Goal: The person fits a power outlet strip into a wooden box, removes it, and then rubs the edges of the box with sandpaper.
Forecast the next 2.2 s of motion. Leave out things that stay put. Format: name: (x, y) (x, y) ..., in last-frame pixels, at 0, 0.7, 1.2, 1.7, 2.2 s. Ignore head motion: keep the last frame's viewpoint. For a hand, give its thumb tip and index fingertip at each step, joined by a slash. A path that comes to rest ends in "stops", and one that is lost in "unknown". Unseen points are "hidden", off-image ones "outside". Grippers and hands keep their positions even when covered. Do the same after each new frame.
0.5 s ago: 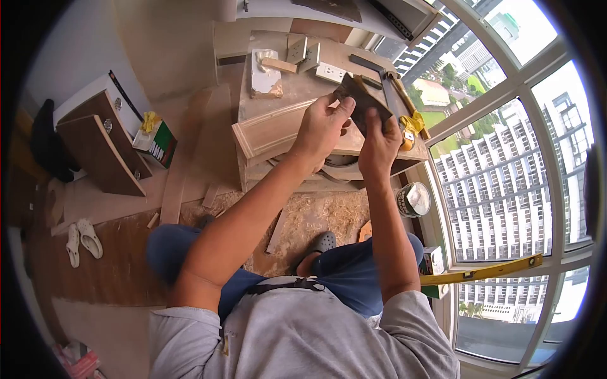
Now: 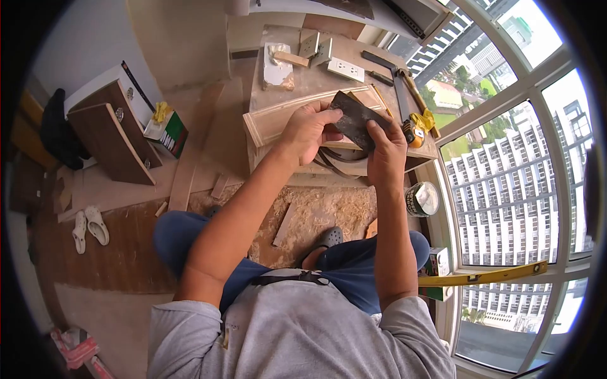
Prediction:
dark sandpaper piece: (358, 119) (341, 125) (345, 111) (348, 101) hidden
left hand: (340, 107)/(340, 106) (339, 115)/(343, 113) (349, 126)/(338, 75) (333, 111)/(329, 89) (333, 113)/(330, 87)
right hand: (372, 120)/(372, 112) (352, 159)/(348, 128) (378, 107)/(374, 99) (357, 102)/(349, 100) (368, 89)/(365, 90)

